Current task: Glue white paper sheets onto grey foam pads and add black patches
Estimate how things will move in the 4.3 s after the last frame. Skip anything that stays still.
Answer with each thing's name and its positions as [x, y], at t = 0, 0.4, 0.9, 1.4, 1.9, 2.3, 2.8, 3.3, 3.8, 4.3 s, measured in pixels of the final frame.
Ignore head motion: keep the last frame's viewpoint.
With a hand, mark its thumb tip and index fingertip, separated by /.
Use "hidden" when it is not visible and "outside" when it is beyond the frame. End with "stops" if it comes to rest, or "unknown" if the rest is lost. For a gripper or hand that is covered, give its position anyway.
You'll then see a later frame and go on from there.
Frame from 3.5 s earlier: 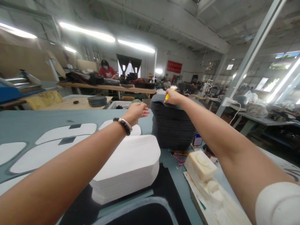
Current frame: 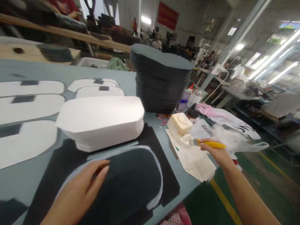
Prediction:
yellow-handled glue brush: [206, 143] [197, 128] [61, 110] [81, 81] [107, 83] [133, 85] [135, 105] [97, 116] [146, 88] [144, 104]
left hand: [107, 170]/[109, 166] [118, 135]/[120, 122] [121, 138]/[124, 126] [122, 137]/[125, 126] [124, 139]/[124, 126] [122, 139]/[123, 126] [119, 126]/[120, 125] [110, 95]/[113, 112] [118, 124]/[118, 120] [115, 126]/[118, 119]
right hand: [200, 144]/[199, 144] [190, 126]/[190, 127] [25, 114]/[57, 122] [72, 79]/[74, 82] [104, 91]/[105, 88] [132, 92]/[132, 91] [131, 108]/[135, 113] [89, 124]/[90, 123] [141, 92]/[141, 93] [139, 105]/[142, 110]

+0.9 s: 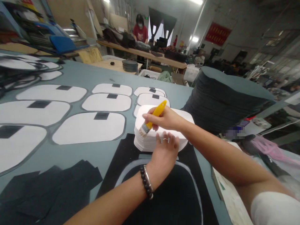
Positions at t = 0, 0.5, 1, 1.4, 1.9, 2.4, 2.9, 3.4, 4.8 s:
yellow-handled glue brush: [153, 117] [155, 92] [173, 96] [192, 101] [196, 122] [169, 126] [208, 108] [208, 125] [170, 115]
left hand: [174, 149]/[177, 138] [174, 148]/[177, 138] [175, 151]/[176, 138] [174, 150]/[176, 138] [177, 138]/[174, 136] [178, 109]/[171, 122] [175, 136]/[172, 130] [171, 136]/[171, 129] unknown
right hand: [139, 117]/[147, 124] [149, 89]/[150, 92] [168, 102]/[169, 100] [188, 107]/[189, 106] [191, 124]/[193, 130] [164, 132]/[162, 130] [201, 111]/[201, 111] [202, 124]/[204, 131] [165, 129]/[166, 121]

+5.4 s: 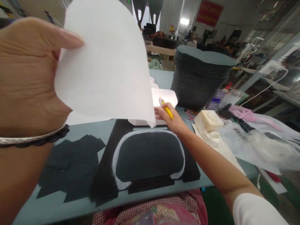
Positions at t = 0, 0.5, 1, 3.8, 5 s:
yellow-handled glue brush: [166, 109] [193, 134] [185, 139] [182, 137] [181, 138]
white paper sheet: hidden [146, 146] [150, 155] [147, 154] [151, 154]
right hand: [158, 109]/[161, 110] [182, 139]/[188, 135] [179, 146]/[180, 143] [181, 146]/[179, 143] [180, 147]/[176, 143]

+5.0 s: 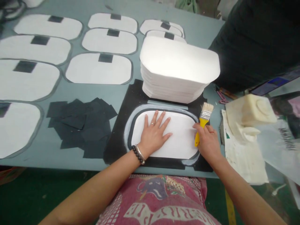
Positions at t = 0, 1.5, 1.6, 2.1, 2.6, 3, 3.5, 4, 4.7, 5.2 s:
yellow-handled glue brush: [202, 124] [210, 130] [213, 131] [208, 131] [211, 125] [182, 113] [203, 127] [191, 133] [187, 121] [184, 116]
left hand: [172, 134]/[171, 118] [135, 125]/[132, 126] [136, 124]/[133, 127] [136, 123]/[130, 128] [163, 138]/[165, 129] [163, 140]/[166, 130] [93, 118]/[98, 116] unknown
right hand: [199, 134]/[195, 128] [201, 135]/[200, 133] [201, 135]/[200, 132] [199, 135]/[197, 132] [204, 126]/[200, 120] [174, 109]/[176, 111] [194, 127]/[195, 115] [182, 133]/[181, 127] [173, 125]/[178, 123] [176, 119]/[176, 117]

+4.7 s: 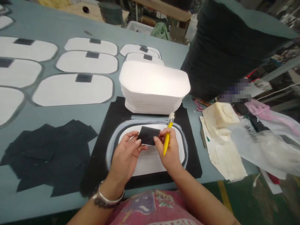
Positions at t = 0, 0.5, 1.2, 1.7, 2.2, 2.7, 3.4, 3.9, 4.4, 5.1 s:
yellow-handled glue brush: [168, 133] [167, 127] [183, 136] [207, 161] [221, 186] [123, 178] [105, 149] [114, 123] [125, 119] [164, 112]
small black patch: [149, 136] [154, 131] stops
left hand: [142, 138]/[139, 133] [148, 131]/[147, 135] [139, 136]/[135, 140] [189, 181]/[198, 188] unknown
right hand: [156, 138]/[161, 136] [160, 132]/[161, 129] [174, 138]/[173, 139] [197, 162]/[199, 159] [222, 189]/[213, 168] [118, 197]/[120, 195] [104, 163]/[104, 166] [106, 134]/[109, 137] [120, 120]/[126, 124] [155, 111]/[158, 117]

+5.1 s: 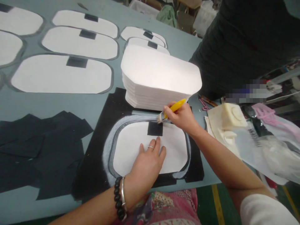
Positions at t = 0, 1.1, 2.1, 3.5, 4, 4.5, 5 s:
yellow-handled glue brush: [171, 110] [202, 128] [203, 188] [110, 170] [202, 156] [194, 163] [143, 169]
right hand: [161, 109]/[163, 116] [192, 120]/[194, 128] [200, 175]/[200, 188] [97, 188]/[111, 184] [187, 156]/[187, 157] [187, 168]/[182, 159] [145, 183]/[144, 180]

